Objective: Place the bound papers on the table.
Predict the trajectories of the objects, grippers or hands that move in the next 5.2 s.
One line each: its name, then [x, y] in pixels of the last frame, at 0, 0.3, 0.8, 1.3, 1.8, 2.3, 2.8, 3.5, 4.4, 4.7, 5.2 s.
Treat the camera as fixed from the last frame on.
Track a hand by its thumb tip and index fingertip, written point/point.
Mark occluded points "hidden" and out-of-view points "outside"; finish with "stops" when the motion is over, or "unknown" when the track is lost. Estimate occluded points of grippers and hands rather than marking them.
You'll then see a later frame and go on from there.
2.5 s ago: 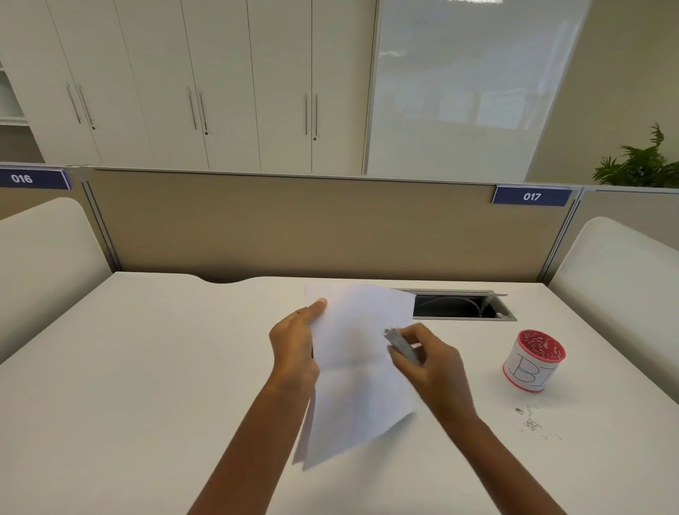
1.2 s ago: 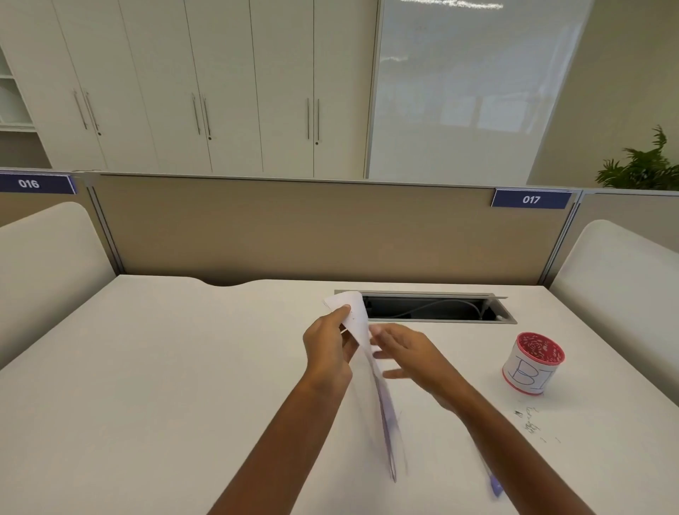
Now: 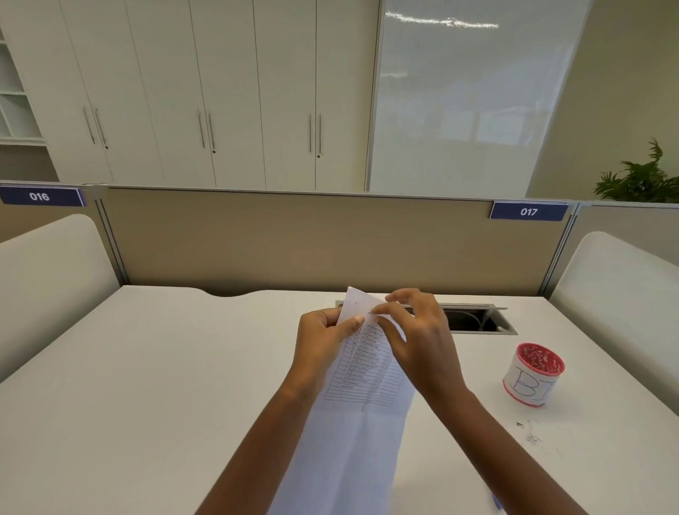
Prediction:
printed white paper sheets: [355, 414] [365, 419] [367, 420] [363, 418] [366, 419] [372, 421] [369, 421] [385, 408] [374, 364] [375, 358] [359, 387]
left hand: [363, 312]/[371, 314] [368, 314]/[371, 317] [375, 318]/[377, 328] [369, 311]/[376, 310] [377, 316]/[381, 320] [372, 318]/[382, 318] [377, 317]/[384, 320] [370, 310]/[377, 320] [348, 298]/[345, 311] [343, 296]/[348, 307] [323, 330]/[322, 337]
right hand: [379, 316]/[378, 314] [379, 311]/[381, 314] [378, 318]/[387, 311] [387, 312]/[387, 312] [385, 307]/[389, 308] [388, 317]/[389, 311] [385, 313]/[388, 309] [410, 313]/[409, 327] [548, 434]/[548, 441] [496, 397]/[499, 400] [402, 387]/[399, 382]

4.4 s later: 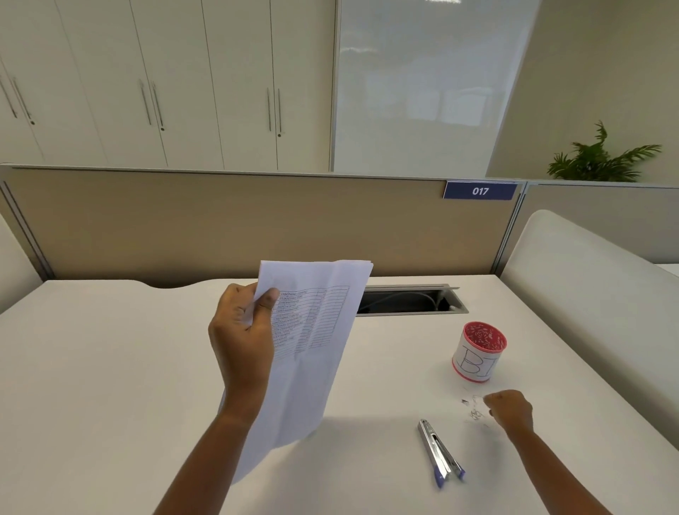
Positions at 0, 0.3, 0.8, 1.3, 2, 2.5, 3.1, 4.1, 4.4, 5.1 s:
printed white paper sheets: [299, 359] [298, 354] [290, 383] [290, 387] [278, 389] [278, 390] [292, 379] [306, 375] [309, 376] [316, 381]
silver and blue stapler: [439, 451] [439, 451] [439, 451] [439, 451] [431, 449] [384, 392] [331, 296] [282, 246] [281, 247] [289, 252]
left hand: [269, 288]/[268, 303] [263, 286]/[267, 299] [241, 326]/[241, 333] [256, 364]/[245, 355] [244, 359]/[247, 354] [243, 363]/[248, 358] [269, 341]/[269, 338] [277, 334]/[277, 330] [279, 332]/[279, 324] [285, 338]/[286, 325]
right hand: [489, 409]/[489, 415] [439, 379]/[442, 381] [342, 377]/[338, 372] [336, 390]/[331, 382] [425, 442]/[441, 433] [394, 386]/[385, 384] [353, 303]/[347, 277] [298, 261]/[297, 230] [297, 262]/[292, 233] [300, 258]/[296, 240]

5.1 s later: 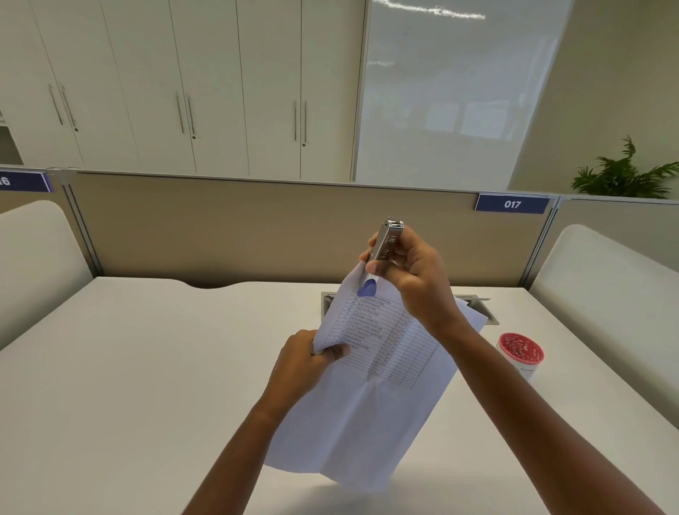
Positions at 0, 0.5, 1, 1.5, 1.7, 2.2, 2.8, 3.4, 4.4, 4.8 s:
printed white paper sheets: [371, 380] [348, 366] [350, 363] [354, 365] [355, 361] [334, 364] [340, 365] [286, 334] [277, 320] [277, 318]
silver and blue stapler: [380, 257] [447, 273] [467, 426] [466, 434] [472, 436] stops
left hand: [343, 338]/[340, 326] [323, 329]/[317, 326] [319, 331]/[314, 325] [324, 332]/[318, 325] [323, 330]/[317, 323] [294, 335]/[295, 328] [302, 392]/[303, 384] [245, 356]/[245, 352] [253, 352]/[229, 335] [252, 349]/[232, 331]
right hand: [368, 263]/[370, 246] [436, 268]/[442, 257] [462, 426]/[472, 430] [456, 426]/[470, 433] [427, 372]/[427, 385] [393, 389]/[383, 392] [387, 381]/[384, 378] [324, 364]/[324, 360] [288, 351]/[315, 338] [290, 353]/[321, 331]

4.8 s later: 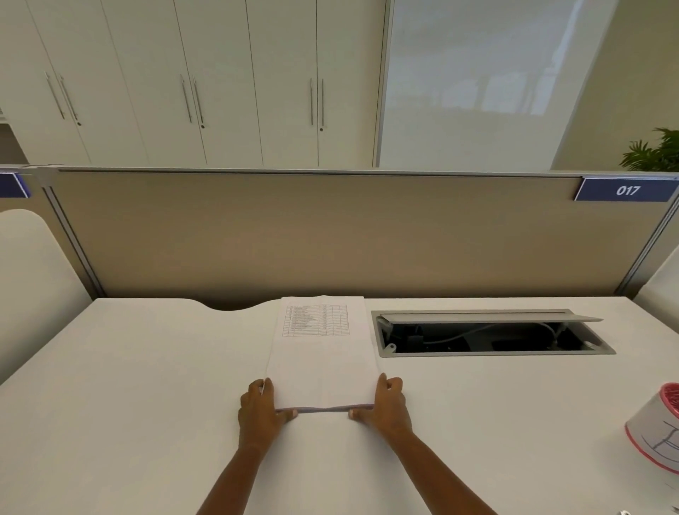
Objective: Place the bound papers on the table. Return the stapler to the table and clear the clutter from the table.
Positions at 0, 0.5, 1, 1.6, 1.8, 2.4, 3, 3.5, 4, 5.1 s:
silver and blue stapler: outside outside outside [580, 488] [525, 424] [486, 384] [493, 388] stops
left hand: [296, 403]/[266, 375] [320, 455]/[300, 431] [400, 463]/[376, 450] [430, 454]/[405, 449] [439, 432]/[416, 437] [439, 415]/[421, 426] [447, 425]/[425, 437] [477, 481]/[447, 496] outside [507, 504]/[467, 502]
right hand: [347, 408]/[384, 372] [407, 452]/[427, 415] outside [589, 497]/[594, 498] [531, 429]/[534, 422] [485, 383]/[494, 374] [541, 402]/[541, 390] outside/[663, 488] outside outside

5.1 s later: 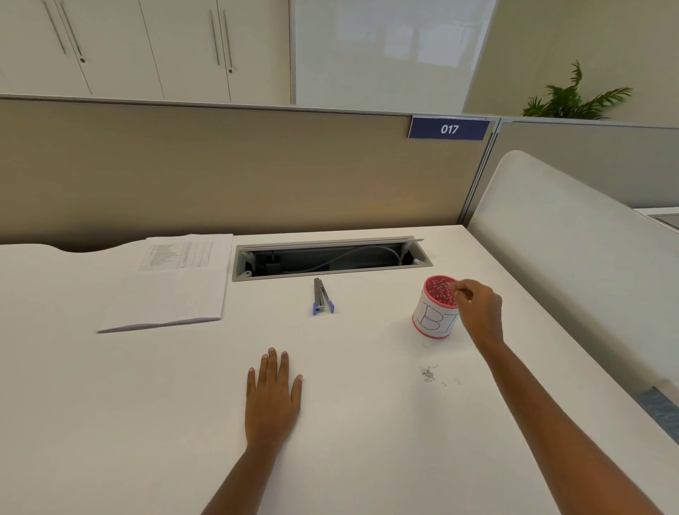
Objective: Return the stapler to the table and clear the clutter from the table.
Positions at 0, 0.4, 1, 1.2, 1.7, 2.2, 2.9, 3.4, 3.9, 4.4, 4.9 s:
bunch of loose used staples: [428, 374] [428, 374] [422, 370] [422, 368] [441, 312] [441, 291] hidden hidden hidden hidden hidden
right hand: [465, 292]/[453, 288] [446, 391]/[455, 379] [433, 375]/[423, 374] [429, 365]/[424, 368] [442, 313]/[438, 309] [446, 293]/[442, 289] [432, 377]/[419, 372] [432, 378]/[421, 379] [441, 341]/[437, 333] [453, 299]/[443, 296] [425, 384]/[422, 387]

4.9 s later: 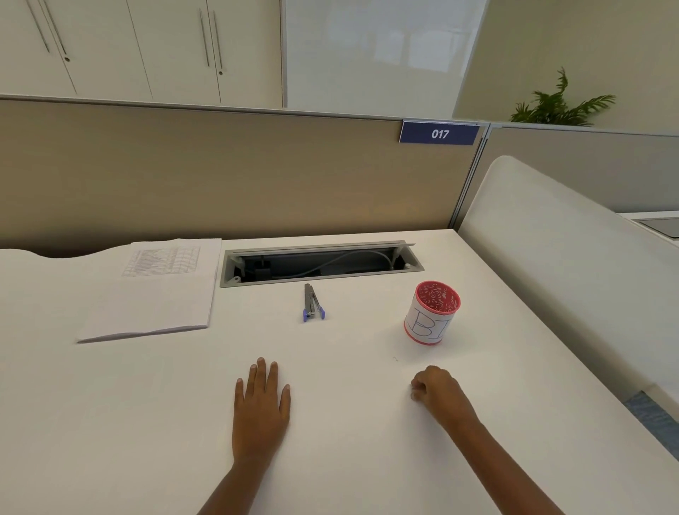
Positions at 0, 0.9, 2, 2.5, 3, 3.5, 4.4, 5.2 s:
right hand: [417, 391]/[414, 394] [428, 360]/[426, 359] [421, 392]/[404, 388] [414, 390]/[403, 388] [406, 395]/[401, 394] [406, 388]/[395, 394] [424, 326]/[420, 327] [412, 385]/[406, 390]

